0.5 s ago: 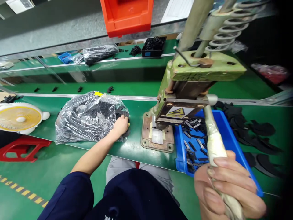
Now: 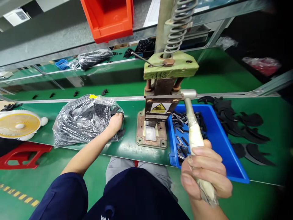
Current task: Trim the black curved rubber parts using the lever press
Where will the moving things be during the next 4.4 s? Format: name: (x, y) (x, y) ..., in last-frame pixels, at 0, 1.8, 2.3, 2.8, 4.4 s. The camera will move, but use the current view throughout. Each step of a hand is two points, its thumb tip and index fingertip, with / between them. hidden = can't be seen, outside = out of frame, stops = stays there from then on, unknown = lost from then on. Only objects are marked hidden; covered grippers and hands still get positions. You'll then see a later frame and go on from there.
left hand: (119, 119)/(121, 118) (143, 127)/(144, 123) (141, 125)/(141, 122) (122, 118)/(120, 116) (149, 125)/(146, 123)

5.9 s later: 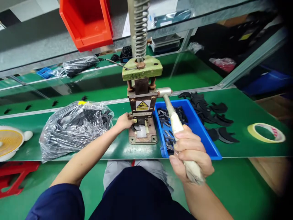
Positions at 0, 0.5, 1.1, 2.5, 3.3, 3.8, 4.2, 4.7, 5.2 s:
tape-wrapped press lever: (177, 127) (226, 102) (214, 98) stops
black curved rubber part: (136, 127) (136, 124) (126, 139) (128, 151) (106, 109) (100, 98) stops
right hand: (171, 154)/(180, 159) (174, 103)/(208, 82) (130, 140)/(130, 146) (128, 147)/(126, 148) (173, 131)/(175, 126) unknown

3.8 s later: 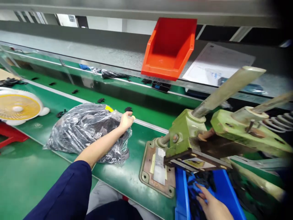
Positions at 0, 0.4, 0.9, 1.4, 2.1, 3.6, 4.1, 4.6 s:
tape-wrapped press lever: (259, 180) (259, 180) (259, 180) (259, 180) (259, 180) hidden hidden (220, 210)
black curved rubber part: hidden hidden (126, 154) (126, 154) (126, 154) (126, 154) (126, 154) (140, 157)
small black clip: hidden hidden (164, 203) (160, 208) (166, 215) (160, 161) hidden hidden
left hand: (133, 118)/(132, 113) (160, 196)/(164, 184) (159, 204)/(161, 204) (156, 205)/(157, 206) (159, 211)/(171, 216) (156, 166)/(159, 165) (123, 161)/(123, 157) (133, 151)/(137, 149)

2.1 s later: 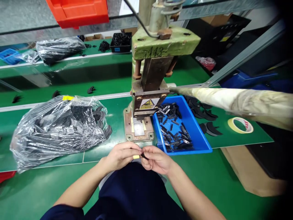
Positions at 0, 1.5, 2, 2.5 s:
tape-wrapped press lever: (231, 102) hidden hidden (184, 130)
black curved rubber part: (108, 131) (108, 131) (109, 132) (120, 127)
small black clip: (143, 155) (135, 121) hidden hidden
left hand: (136, 157)/(144, 154) (133, 127)/(136, 125) (107, 138)/(107, 135) (112, 127)/(116, 122)

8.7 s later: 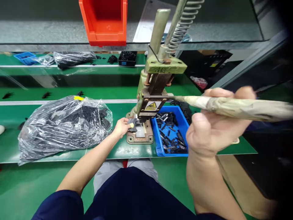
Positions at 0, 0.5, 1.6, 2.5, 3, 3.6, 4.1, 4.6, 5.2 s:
tape-wrapped press lever: (227, 106) (210, 104) stops
black curved rubber part: (133, 128) (134, 140) (136, 146) (132, 143) (114, 109) (105, 93) stops
small black clip: hidden hidden hidden hidden hidden hidden (158, 135) (145, 150) (142, 153)
left hand: (136, 125)/(131, 122) (134, 141)/(135, 139) (127, 148)/(132, 147) (126, 146)/(131, 144) unknown
right hand: (198, 117)/(238, 94) (138, 143)/(136, 148) (146, 140)/(141, 138) (137, 145)/(132, 142) (165, 134)/(166, 133) (163, 133)/(162, 134) (159, 135)/(159, 135) (147, 152)/(145, 149) (144, 156)/(143, 152)

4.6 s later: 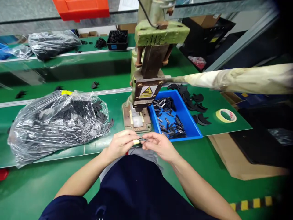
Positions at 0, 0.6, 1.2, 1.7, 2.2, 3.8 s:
tape-wrapped press lever: (229, 79) (229, 79) (229, 79) (229, 79) (178, 112) (177, 113)
black curved rubber part: (111, 124) (111, 124) (111, 124) (111, 124) (111, 124) (114, 114)
small black clip: (142, 140) (140, 143) (133, 119) (136, 112) (136, 114) hidden
left hand: (137, 141)/(142, 139) (135, 145)/(139, 142) (130, 121)/(132, 121) (132, 115)/(134, 115) (130, 117)/(136, 116) (115, 115)/(113, 113)
right hand: (145, 142)/(143, 138) (142, 146)/(141, 142) (156, 125)/(155, 121) (208, 100)/(220, 84) (183, 140)/(188, 143) (173, 138)/(180, 143)

